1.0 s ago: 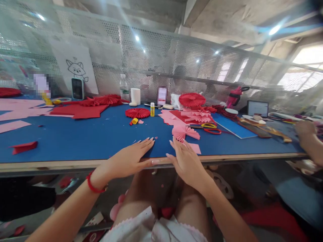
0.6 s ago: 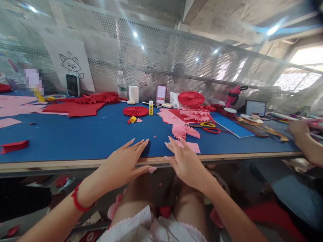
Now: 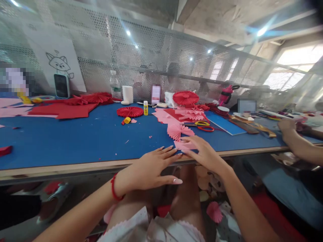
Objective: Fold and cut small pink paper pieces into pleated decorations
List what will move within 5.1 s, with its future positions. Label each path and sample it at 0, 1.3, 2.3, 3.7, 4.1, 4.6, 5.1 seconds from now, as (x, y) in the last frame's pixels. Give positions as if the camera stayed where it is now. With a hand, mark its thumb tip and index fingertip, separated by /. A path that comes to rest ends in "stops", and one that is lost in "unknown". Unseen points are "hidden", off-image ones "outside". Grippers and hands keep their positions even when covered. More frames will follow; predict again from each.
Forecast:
small pink paper piece: (185, 145) (164, 133) (149, 119) (151, 123) stops
left hand: (180, 185)/(181, 156) (151, 116)/(155, 119) (151, 122)/(147, 126) (150, 129)/(155, 132) (157, 133)/(155, 135) (157, 133)/(156, 137) (157, 131)/(156, 140)
right hand: (184, 150)/(180, 140) (163, 134)/(169, 136) (150, 133)/(155, 127) (154, 126)/(158, 125) stops

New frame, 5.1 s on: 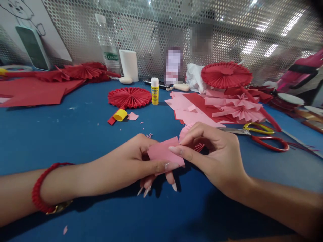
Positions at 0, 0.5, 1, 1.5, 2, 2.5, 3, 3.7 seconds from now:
small pink paper piece: (166, 155) (167, 156) (168, 157) (169, 157) (169, 157) (169, 157) (168, 159) (167, 172)
left hand: (180, 168)/(175, 185) (182, 168)/(175, 187) (181, 172)/(178, 190) (182, 172)/(178, 191) (182, 165)/(179, 189) (181, 161)/(181, 188) (183, 156)/(179, 191) (177, 164)/(150, 179)
right hand: (172, 146)/(183, 150) (175, 143)/(183, 149) (176, 143)/(183, 148) (177, 142)/(184, 148) (176, 141)/(184, 146) (176, 142)/(183, 147) (172, 146)/(180, 151) (167, 154)/(178, 162)

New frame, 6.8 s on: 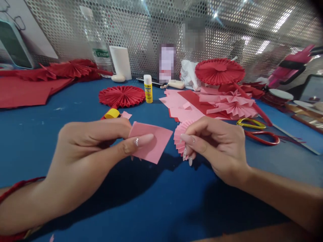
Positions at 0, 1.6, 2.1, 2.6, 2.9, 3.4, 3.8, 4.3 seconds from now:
small pink paper piece: hidden (152, 169) (157, 198) (156, 189) (155, 184) (148, 160) (147, 180) (146, 167)
right hand: (182, 137)/(186, 148) (176, 165)/(170, 171) (171, 181)/(176, 196) (179, 169)/(177, 179) (168, 170)/(179, 175) (175, 164)/(176, 176) (158, 184)/(164, 184) (163, 176)/(176, 177)

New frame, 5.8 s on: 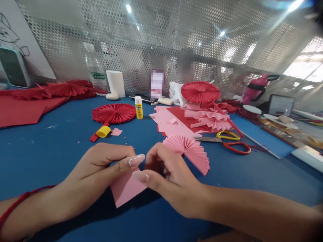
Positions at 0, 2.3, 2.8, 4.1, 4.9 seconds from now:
small pink paper piece: (127, 185) outside outside outside hidden
left hand: (140, 157)/(118, 180) outside outside outside/(95, 223) unknown
right hand: (133, 181)/(151, 173) (122, 207)/(143, 216) (140, 204)/(142, 219) (150, 233)/outside unknown

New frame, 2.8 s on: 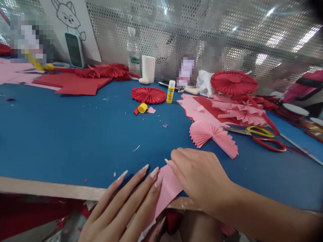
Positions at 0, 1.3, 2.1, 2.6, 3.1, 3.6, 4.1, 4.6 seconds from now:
small pink paper piece: (166, 189) (197, 191) hidden hidden hidden outside outside outside
left hand: (152, 211)/(161, 190) (156, 194)/(160, 155) unknown
right hand: (175, 162)/(178, 172) (199, 170)/(206, 185) unknown

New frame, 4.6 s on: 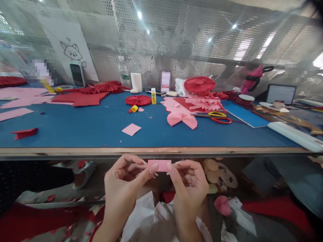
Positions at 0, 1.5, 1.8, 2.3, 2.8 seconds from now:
small pink paper piece: (159, 165) (176, 176) (181, 190) (170, 182) (155, 164)
left hand: (158, 168)/(142, 165) (169, 171)/(155, 159) (175, 181)/(148, 170) unknown
right hand: (171, 165)/(177, 166) (175, 179)/(180, 173) (186, 197)/(195, 213) (178, 192)/(191, 207) (166, 172)/(159, 178)

